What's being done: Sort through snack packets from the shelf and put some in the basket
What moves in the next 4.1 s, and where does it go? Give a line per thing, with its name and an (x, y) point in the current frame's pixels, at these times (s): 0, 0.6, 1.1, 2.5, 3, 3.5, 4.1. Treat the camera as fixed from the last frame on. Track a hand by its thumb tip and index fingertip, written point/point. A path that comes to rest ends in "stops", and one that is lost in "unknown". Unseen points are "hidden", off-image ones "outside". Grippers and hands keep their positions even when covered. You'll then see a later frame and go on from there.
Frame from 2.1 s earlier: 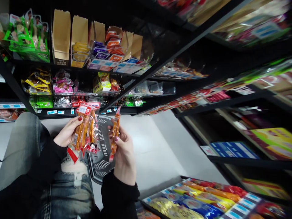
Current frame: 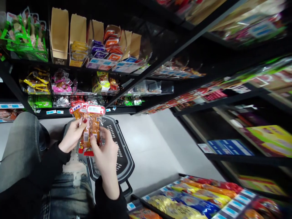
bunch of red-edged snack packets: (86, 127) (83, 125) (83, 128) (91, 128) (90, 129) (93, 128) (96, 127)
red-edged orange snack packet: (94, 129) (131, 137) (114, 133) hidden hidden hidden hidden
red-edged orange snack packet: hidden hidden hidden hidden (123, 143) (108, 139) hidden
left hand: (89, 120)/(91, 125) (87, 118)/(87, 119) (81, 119)/(85, 118) unknown
right hand: (93, 135)/(95, 128) (132, 138)/(117, 131) (115, 132)/(114, 130) (89, 137)/(95, 143) (126, 137)/(122, 133) (107, 134)/(113, 123) (97, 128)/(103, 123)

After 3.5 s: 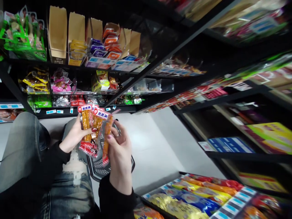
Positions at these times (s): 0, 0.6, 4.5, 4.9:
right hand: (107, 133)/(112, 122) (96, 127)/(103, 122) (95, 142)/(96, 143) (98, 133)/(100, 134)

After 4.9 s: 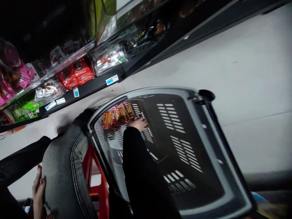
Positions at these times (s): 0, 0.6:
left hand: (43, 179)/(35, 165) (45, 203)/(40, 178)
right hand: (128, 119)/(134, 117) (104, 125)/(106, 122)

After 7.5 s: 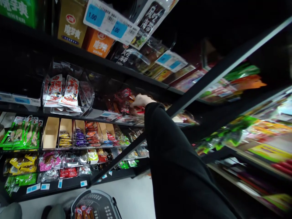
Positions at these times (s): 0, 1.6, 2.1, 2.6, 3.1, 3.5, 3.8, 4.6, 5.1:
bunch of red-edged snack packets: (125, 100) outside outside outside outside outside outside outside outside
right hand: (128, 106)/(134, 102) outside outside outside outside outside outside outside outside

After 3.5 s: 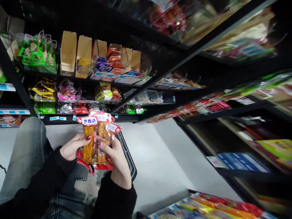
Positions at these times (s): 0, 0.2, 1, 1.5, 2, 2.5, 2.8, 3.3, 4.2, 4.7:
bunch of red-edged snack packets: (99, 142) (98, 140) (97, 137) (89, 136) (80, 130) (80, 130) (80, 130) (81, 131) (88, 134) (91, 130)
red-edged orange snack packet: hidden hidden (112, 133) (123, 134) (124, 133) (123, 135) (118, 139) (120, 133) hidden hidden
red-edged orange snack packet: (88, 144) (88, 143) (87, 144) (80, 139) (72, 133) (72, 132) (72, 131) (73, 133) (77, 138) (82, 137)
left hand: (93, 138)/(101, 139) (92, 135)/(100, 136) (90, 135)/(99, 136) (85, 131)/(92, 129) (76, 123)/(82, 122) (77, 123)/(83, 122) (77, 123)/(82, 121) (77, 124)/(83, 122) (82, 130)/(90, 127) (79, 129)/(91, 129)
right hand: (98, 141)/(99, 131) (101, 138)/(110, 125) (107, 137)/(114, 135) (120, 138)/(123, 133) (126, 139)/(124, 126) (114, 138)/(119, 135) (115, 135)/(116, 136) (114, 137)/(115, 135) (109, 135)/(101, 132) (83, 144)/(89, 143)

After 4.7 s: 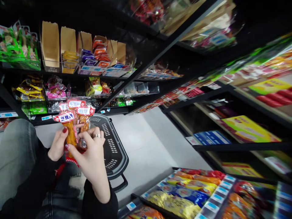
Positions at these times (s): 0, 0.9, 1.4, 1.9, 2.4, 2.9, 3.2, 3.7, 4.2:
bunch of red-edged snack packets: (78, 127) (69, 126) (69, 127) (69, 127) (81, 133) (78, 130) (75, 126) (74, 125) (69, 122)
red-edged orange snack packet: (70, 135) (106, 136) (104, 136) (118, 141) hidden hidden hidden hidden hidden
red-edged orange snack packet: hidden hidden hidden hidden (82, 139) (83, 135) (84, 133) (94, 130) (114, 137)
left hand: (66, 127)/(79, 126) (69, 132)/(66, 118) (69, 132)/(66, 118) (70, 134)/(67, 119) (77, 146)/(76, 130) (79, 144)/(78, 130) (77, 137)/(80, 124) (75, 133)/(67, 109) (68, 129)/(58, 106)
right hand: (70, 142)/(77, 140) (97, 135)/(103, 131) (107, 128)/(105, 128) (132, 131)/(109, 127) (94, 127)/(88, 131) (107, 128)/(99, 125) (78, 139)/(84, 135) (93, 133)/(95, 129) (116, 129)/(102, 127)

